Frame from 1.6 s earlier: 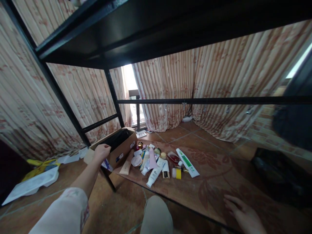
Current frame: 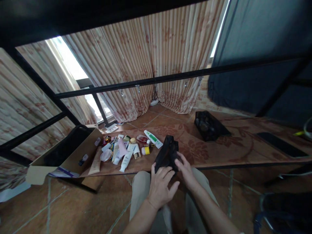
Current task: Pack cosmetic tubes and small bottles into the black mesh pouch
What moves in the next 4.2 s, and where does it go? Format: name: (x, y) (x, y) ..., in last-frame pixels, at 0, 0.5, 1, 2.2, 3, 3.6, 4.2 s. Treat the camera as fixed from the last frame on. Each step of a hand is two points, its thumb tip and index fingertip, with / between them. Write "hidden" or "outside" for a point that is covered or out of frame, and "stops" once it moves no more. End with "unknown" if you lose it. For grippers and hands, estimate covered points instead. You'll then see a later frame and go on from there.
left hand: (177, 183)/(178, 174) (156, 175)/(152, 163) (158, 177)/(145, 164) (163, 172)/(162, 173) (165, 175)/(167, 176) stops
right hand: (175, 160)/(174, 153) (173, 169)/(169, 164) (177, 167)/(175, 164) (169, 173)/(169, 169) (172, 174)/(168, 171) (170, 174)/(168, 171) (170, 176)/(169, 173)

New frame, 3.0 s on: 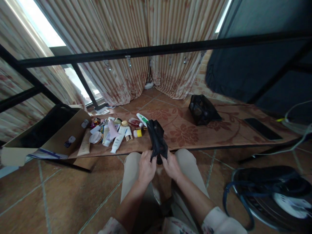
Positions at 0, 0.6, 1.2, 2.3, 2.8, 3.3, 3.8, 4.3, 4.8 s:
right hand: (162, 155)/(159, 152) (160, 155)/(158, 152) (160, 157)/(159, 154) (161, 154)/(167, 142) (163, 156)/(162, 150) (161, 153)/(165, 145) (160, 154)/(158, 153) stops

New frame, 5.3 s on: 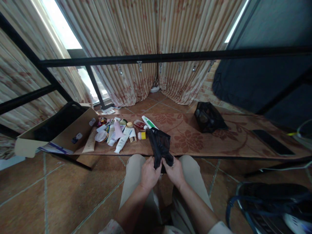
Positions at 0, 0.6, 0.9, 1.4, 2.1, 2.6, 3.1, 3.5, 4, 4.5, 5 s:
empty black mesh pouch: (159, 147) (160, 147) (160, 147) (160, 147) (168, 125) (168, 125) (168, 120) (169, 122) (165, 124) stops
left hand: (160, 162)/(160, 162) (160, 162)/(160, 162) (160, 162)/(160, 162) (160, 162)/(160, 162) (148, 141)/(149, 137) (155, 132)/(157, 125) (156, 132)/(156, 132) (152, 131)/(153, 133) (140, 128)/(143, 125) (138, 130)/(142, 125) (137, 129)/(139, 123)
right hand: (163, 159)/(162, 158) (163, 159)/(161, 158) (163, 159)/(162, 158) (163, 159)/(162, 157) (171, 131)/(171, 129) (170, 128)/(172, 126) (170, 125)/(178, 119) (174, 127)/(182, 118) (173, 130)/(171, 126) (172, 129)/(170, 128) (170, 129)/(169, 127)

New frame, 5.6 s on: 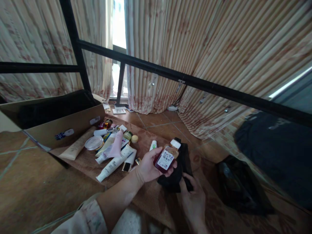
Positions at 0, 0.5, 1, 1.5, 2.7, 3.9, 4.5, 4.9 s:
small white-capped bottle of red liquid: (167, 158) (164, 153) stops
left hand: (162, 148)/(175, 156) (158, 144)/(171, 151) (155, 142)/(170, 147) (155, 142)/(170, 147) (156, 143)/(170, 149) (157, 144)/(170, 149) (157, 144)/(170, 149) (160, 145)/(170, 150)

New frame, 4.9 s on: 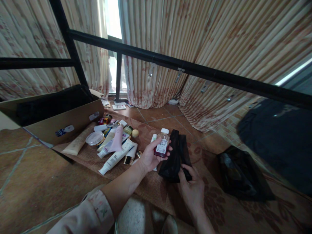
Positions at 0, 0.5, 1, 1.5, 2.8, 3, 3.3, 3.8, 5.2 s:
left hand: (160, 138)/(170, 142) (168, 143)/(172, 141) (170, 145)/(171, 142) (171, 146)/(172, 143) (173, 151)/(170, 144) (174, 152)/(171, 144) (172, 150)/(170, 144) (172, 150)/(170, 144) (163, 142)/(161, 137)

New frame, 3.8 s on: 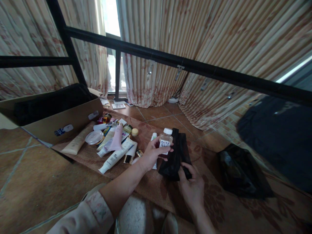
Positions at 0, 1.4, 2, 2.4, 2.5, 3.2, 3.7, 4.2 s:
small white-capped bottle of red liquid: (165, 142) (162, 139) (164, 137) (165, 139) (164, 139) (166, 138) (167, 137) (160, 134)
left hand: (172, 148)/(170, 143) (163, 140)/(161, 136) (169, 147)/(165, 136) (163, 149)/(162, 134) (161, 148)/(161, 133) (160, 147)/(163, 131) (162, 145)/(162, 130) (163, 143)/(156, 131)

